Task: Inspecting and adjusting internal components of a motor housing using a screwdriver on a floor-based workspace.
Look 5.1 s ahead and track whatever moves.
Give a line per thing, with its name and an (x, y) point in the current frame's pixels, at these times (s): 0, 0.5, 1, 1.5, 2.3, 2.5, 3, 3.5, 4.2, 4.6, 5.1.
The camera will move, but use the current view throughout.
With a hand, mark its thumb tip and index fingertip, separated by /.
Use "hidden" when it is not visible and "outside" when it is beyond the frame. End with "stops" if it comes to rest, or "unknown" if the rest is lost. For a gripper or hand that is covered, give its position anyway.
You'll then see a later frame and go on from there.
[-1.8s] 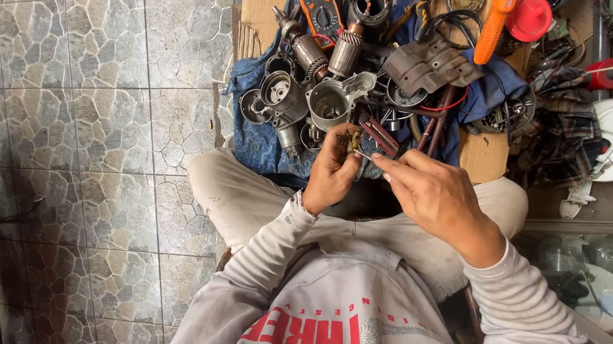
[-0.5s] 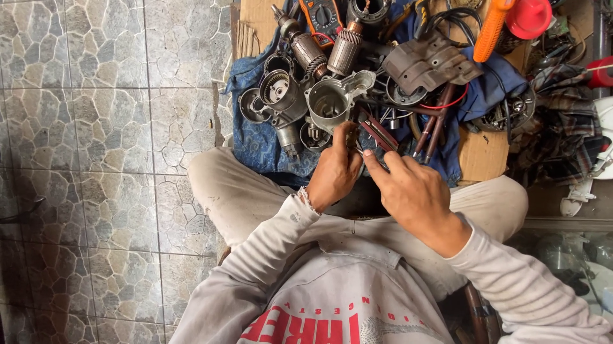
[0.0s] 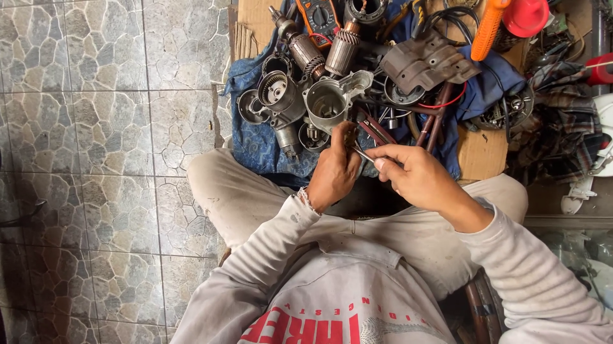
small yellowish forked lever: (351, 140) (354, 140) (354, 141) hidden hidden hidden hidden hidden (375, 141) (372, 139) (362, 139)
small thin metal screwdriver: (366, 156) (365, 157) (364, 158) hidden hidden hidden hidden hidden hidden (396, 156) (405, 152)
left hand: (353, 151)/(354, 124) (357, 154)/(358, 130) (355, 158)/(358, 132) (367, 155)/(371, 141) (368, 158)/(362, 145) (369, 158)/(362, 144) (367, 159)/(360, 143) (365, 158)/(360, 144) (376, 154)/(378, 125) (375, 151)/(374, 113) (364, 152)/(356, 124)
right hand: (381, 164)/(369, 159) (380, 165)/(356, 147) (373, 164)/(357, 149) (384, 156)/(366, 147) (375, 153)/(372, 151) (374, 151)/(373, 149) (371, 151)/(374, 152) (368, 150)/(372, 151) (382, 154)/(379, 137) (388, 156)/(390, 151) (395, 156)/(397, 142)

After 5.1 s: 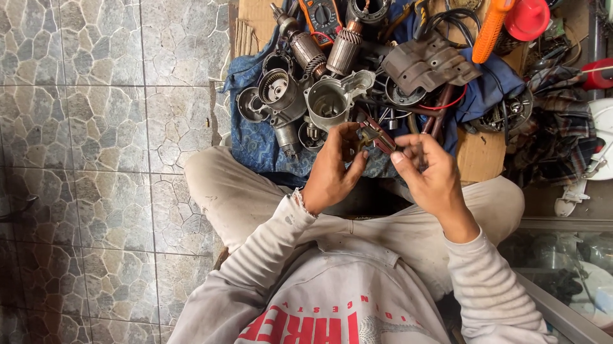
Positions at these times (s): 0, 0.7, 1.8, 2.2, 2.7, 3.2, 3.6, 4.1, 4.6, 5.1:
small yellowish forked lever: (364, 140) (373, 144) (378, 149) (377, 152) (373, 151) (372, 147) (375, 145) (381, 148) (377, 148) (374, 149)
small thin metal screwdriver: (406, 153) (418, 139) (419, 154) (416, 155) (413, 156) (411, 155) (411, 149) (422, 139) stops
left hand: (366, 153)/(359, 125) (375, 164)/(367, 141) (375, 163)/(369, 139) (375, 165)/(370, 143) (371, 163)/(363, 146) (371, 161)/(359, 146) (361, 153)/(362, 149) (374, 162)/(368, 139) (376, 162)/(365, 139) (367, 158)/(362, 137)
right hand: (396, 157)/(398, 143) (390, 143)/(394, 132) (387, 158)/(400, 142) (385, 160)/(401, 141) (379, 159)/(388, 148) (382, 154)/(387, 143) (389, 148)/(386, 131) (393, 137)/(392, 131) stops

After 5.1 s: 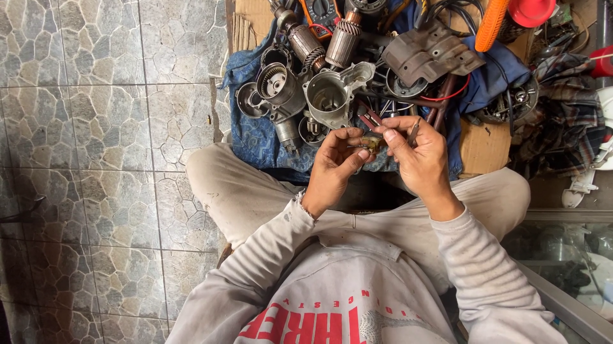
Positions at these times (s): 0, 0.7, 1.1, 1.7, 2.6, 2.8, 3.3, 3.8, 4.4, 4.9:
small thin metal screwdriver: (414, 132) (397, 153) (394, 152) (395, 149) (398, 147) (399, 145) (407, 140) (402, 142) stops
left hand: (364, 153)/(359, 132) (364, 153)/(359, 132) (370, 155)/(360, 131) (356, 146)/(344, 133) (358, 151)/(361, 143) (357, 153)/(361, 143) (370, 163)/(364, 138) (363, 154)/(359, 141) stops
right hand: (385, 131)/(384, 125) (373, 146)/(375, 143) (374, 146)/(370, 147) (367, 153)/(371, 145) (370, 150)/(370, 130) (367, 151)/(371, 129) (376, 146)/(381, 126) (371, 153)/(378, 125) (373, 148)/(380, 123) (369, 152)/(377, 128)

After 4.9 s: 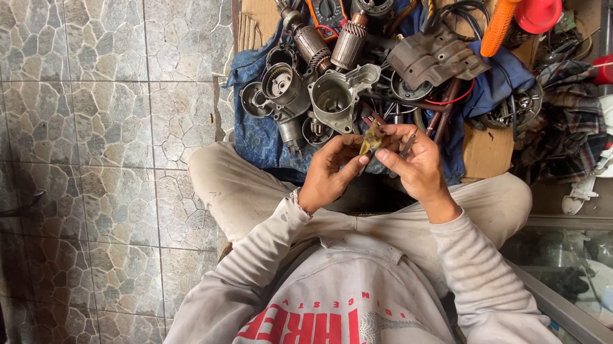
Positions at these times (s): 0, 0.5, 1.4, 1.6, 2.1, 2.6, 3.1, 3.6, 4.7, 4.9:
small yellowish forked lever: (372, 140) (368, 144) (364, 143) (365, 142) (364, 141) (357, 127) (353, 128) (353, 127) (356, 133) (359, 133)
small thin metal screwdriver: (408, 144) (406, 142) (397, 151) (397, 150) (401, 146) (402, 136) (396, 128) (393, 129) (399, 139) (398, 140)
left hand: (368, 159)/(365, 142) (356, 150)/(362, 153) (362, 149)/(355, 138) (363, 148)/(356, 139) (367, 155)/(357, 129) (332, 120)/(347, 128) (340, 133)/(339, 120) (335, 131)/(338, 122) (349, 144)/(355, 135) (355, 146)/(356, 135)
right hand: (374, 153)/(382, 129) (377, 146)/(382, 130) (368, 153)/(378, 142) (372, 147)/(378, 139) (373, 143)/(379, 142) (369, 135)/(370, 120) (363, 131)/(362, 129) (357, 136)/(362, 106) (363, 154)/(368, 126) (361, 150)/(367, 122)

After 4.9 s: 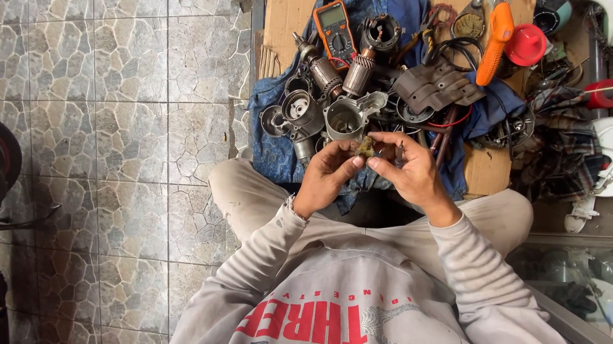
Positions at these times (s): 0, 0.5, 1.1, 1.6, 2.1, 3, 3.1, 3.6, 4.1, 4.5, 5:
small yellowish forked lever: (364, 148) (367, 149) (364, 146) (357, 148) (350, 144) (351, 154) (351, 158) (345, 162) (337, 154) (346, 160) (345, 160)
small thin metal screwdriver: (399, 155) (402, 152) (408, 142) (401, 144) (375, 146) (369, 158) (369, 161) (370, 165) hidden hidden hidden
left hand: (361, 159)/(362, 149) (356, 160)/(357, 144) (345, 152)/(354, 142) (353, 156)/(351, 142) (343, 151)/(344, 140) (345, 155)/(351, 148) (346, 160)/(351, 152) (346, 162)/(348, 153) (346, 158)/(338, 149) (350, 163)/(344, 157) (350, 163)/(346, 155)
right hand: (366, 163)/(371, 138) (366, 161)/(374, 136) (381, 151)/(381, 144) (376, 151)/(375, 146) (378, 154)/(367, 132) (380, 164)/(370, 161) (382, 166)/(371, 165) (382, 168)/(379, 170) (383, 154)/(383, 138) (383, 137)/(381, 131) (381, 150)/(377, 131)

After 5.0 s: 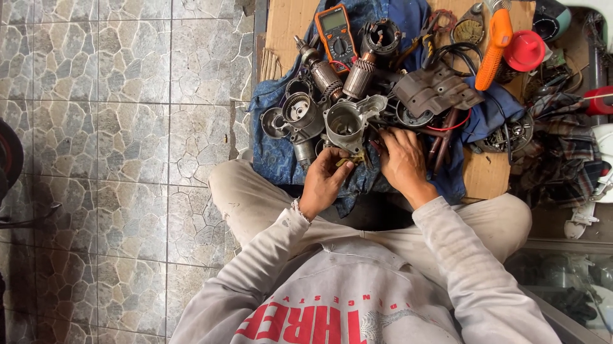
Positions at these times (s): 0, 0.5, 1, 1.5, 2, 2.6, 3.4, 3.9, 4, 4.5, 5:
small yellowish forked lever: (346, 161) (364, 156) (363, 159) (357, 163) (350, 163) (363, 158) (367, 162) (368, 159) (369, 156) (365, 151) (370, 155)
left hand: (351, 163)/(347, 155) (360, 166)/(362, 157) (363, 171)/(355, 153) (363, 172)/(354, 153) (356, 166)/(357, 156) (359, 167)/(359, 159) (366, 177)/(361, 162) (363, 173)/(357, 163) (363, 171)/(357, 161) (359, 164)/(352, 153) (363, 168)/(357, 158)
right hand: (382, 151)/(378, 132) (369, 164)/(375, 147) (366, 160)/(367, 147) (364, 165)/(357, 157) (366, 169)/(358, 161) (367, 170)/(371, 159) (371, 170)/(364, 150) (373, 170)/(366, 149) (374, 167)/(366, 145) stops

